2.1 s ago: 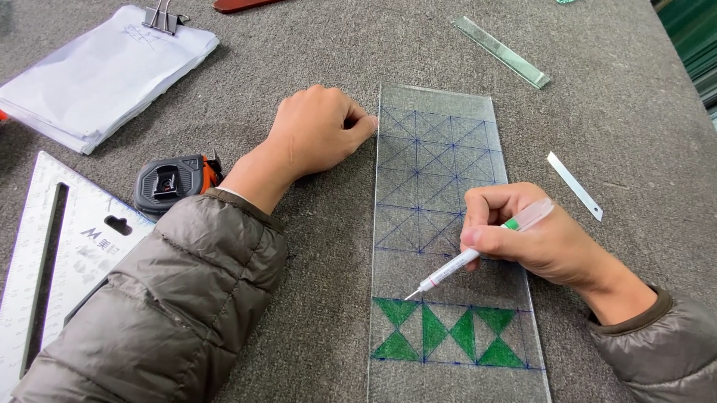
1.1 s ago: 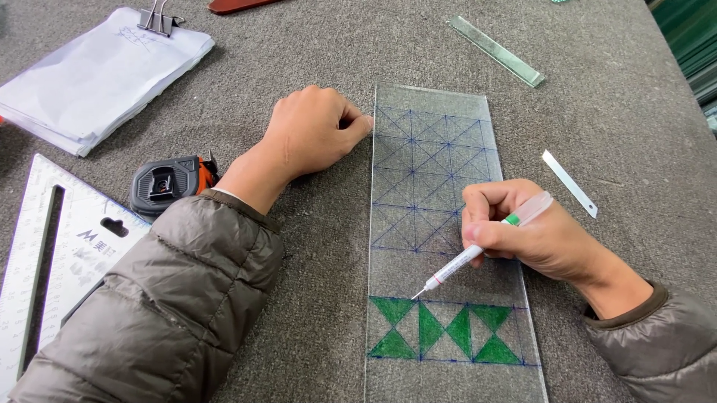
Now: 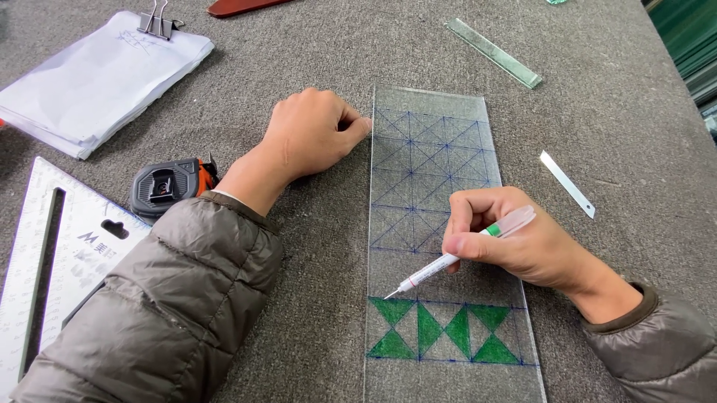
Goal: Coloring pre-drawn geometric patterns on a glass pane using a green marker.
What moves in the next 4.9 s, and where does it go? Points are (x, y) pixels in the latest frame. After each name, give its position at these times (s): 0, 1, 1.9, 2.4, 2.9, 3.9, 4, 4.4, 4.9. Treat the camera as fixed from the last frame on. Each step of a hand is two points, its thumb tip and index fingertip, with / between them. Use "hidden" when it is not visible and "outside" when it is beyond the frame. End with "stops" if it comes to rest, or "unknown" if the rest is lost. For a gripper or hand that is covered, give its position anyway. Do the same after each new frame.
white marker with green band: (465, 249) (464, 250) (539, 253) (520, 289) (515, 292) (511, 291) (514, 294) (509, 297) (500, 293)
left hand: (360, 122)/(344, 153) (360, 122)/(340, 154) (362, 120)/(327, 136) (370, 119)/(330, 142) (366, 122)/(328, 138) (365, 120)/(328, 142) stops
right hand: (440, 244)/(454, 250) (440, 242)/(457, 249) (540, 235)/(545, 249) (509, 275)/(530, 293) (498, 280)/(510, 293) (496, 278)/(509, 294) (499, 280)/(520, 297) (493, 283)/(506, 298) (485, 287)/(496, 295)

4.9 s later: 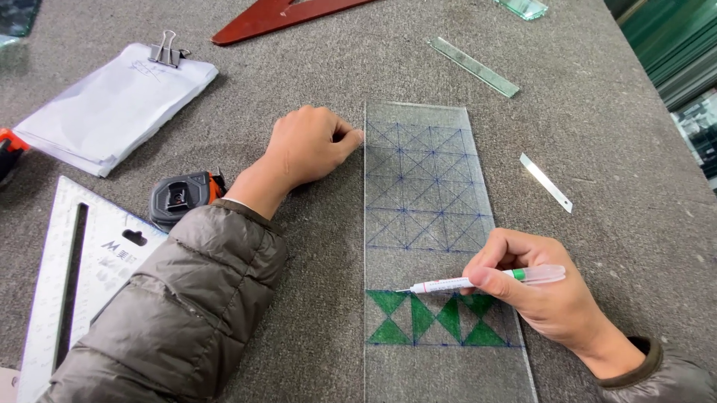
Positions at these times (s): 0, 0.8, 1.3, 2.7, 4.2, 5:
white marker with green band: (485, 280) (479, 292) (482, 294) (627, 182) (665, 190) (632, 314)
left hand: (362, 131)/(328, 154) (359, 130)/(326, 150) (358, 130)/(325, 150) (335, 128)/(321, 156) unknown
right hand: (471, 274)/(482, 283) (464, 287)/(478, 292) (468, 288)/(482, 295) (632, 158)/(627, 180) (681, 172)/(667, 190) (605, 309)/(602, 310)

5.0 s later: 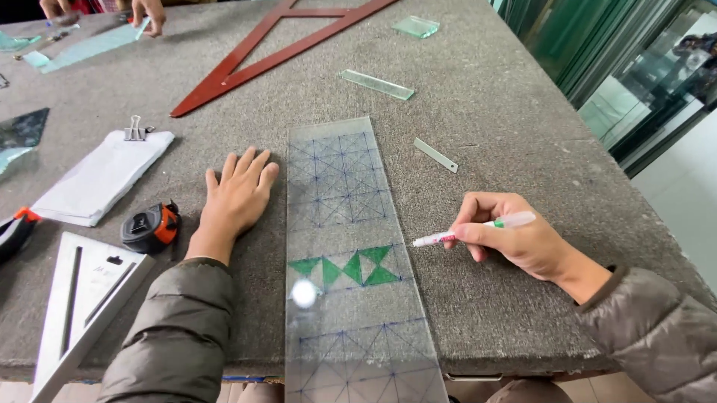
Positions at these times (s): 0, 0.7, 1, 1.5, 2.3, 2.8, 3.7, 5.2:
white marker with green band: (473, 229) (470, 242) (465, 238) (466, 237) (470, 237) (472, 242) (476, 242) (473, 249)
left hand: (278, 165)/(266, 155) (289, 182)/(286, 155) stops
right hand: (453, 231)/(454, 233) (448, 244)/(456, 248) (447, 246)/(453, 249) (444, 242)/(451, 245) (450, 244)/(455, 250) (450, 245)/(457, 248) (455, 244)/(460, 248) (452, 252)/(458, 256)

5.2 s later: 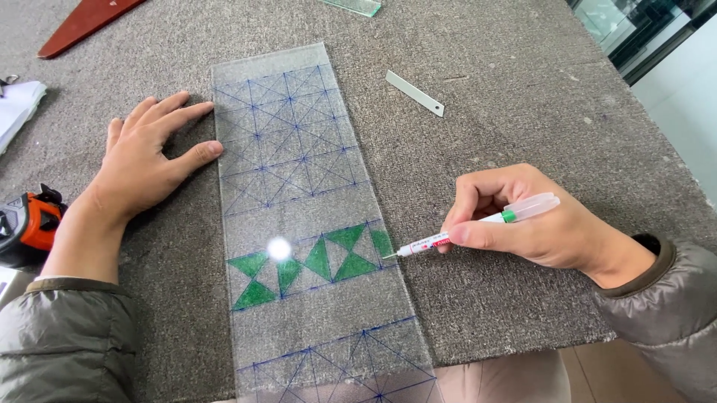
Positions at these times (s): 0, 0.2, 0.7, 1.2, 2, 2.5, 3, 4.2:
white marker with green band: (476, 227) (475, 226) (476, 231) (478, 230) (481, 224) (487, 226) (490, 221) (461, 203)
right hand: (449, 233)/(456, 237) (447, 236)/(454, 239) (449, 238)/(454, 243) (451, 240)/(456, 245) (456, 234)/(463, 239) (458, 231)/(463, 238) (463, 230)/(466, 236) (438, 214)/(444, 213)

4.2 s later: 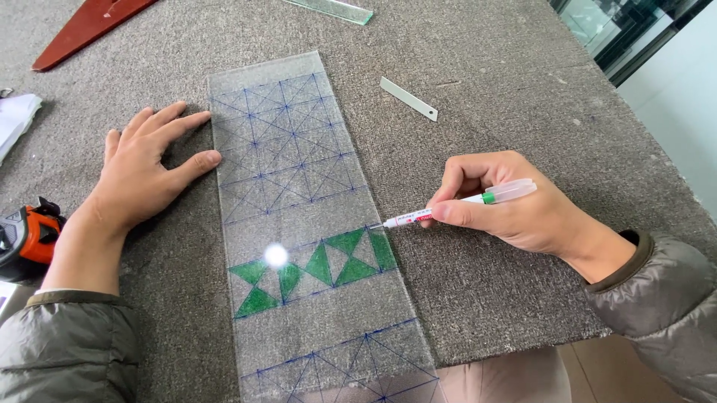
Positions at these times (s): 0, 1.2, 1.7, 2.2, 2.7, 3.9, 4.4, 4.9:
white marker with green band: (457, 206) (465, 209) (470, 207) (472, 202) (475, 206) (473, 221) (472, 228) (501, 150)
left hand: (217, 156)/(211, 116) (216, 156)/(210, 117) (216, 156)/(210, 116) (217, 157)/(210, 116) (216, 156)/(210, 116) (221, 155)/(209, 115) (222, 155)/(210, 117) (206, 160)/(195, 118)
right hand: (435, 217)/(441, 216) (439, 214)/(450, 218) (444, 214)/(454, 217) (447, 209)/(456, 213) (448, 212)/(460, 215) (435, 225)/(445, 229) (441, 236)/(448, 240) (488, 155)/(501, 158)

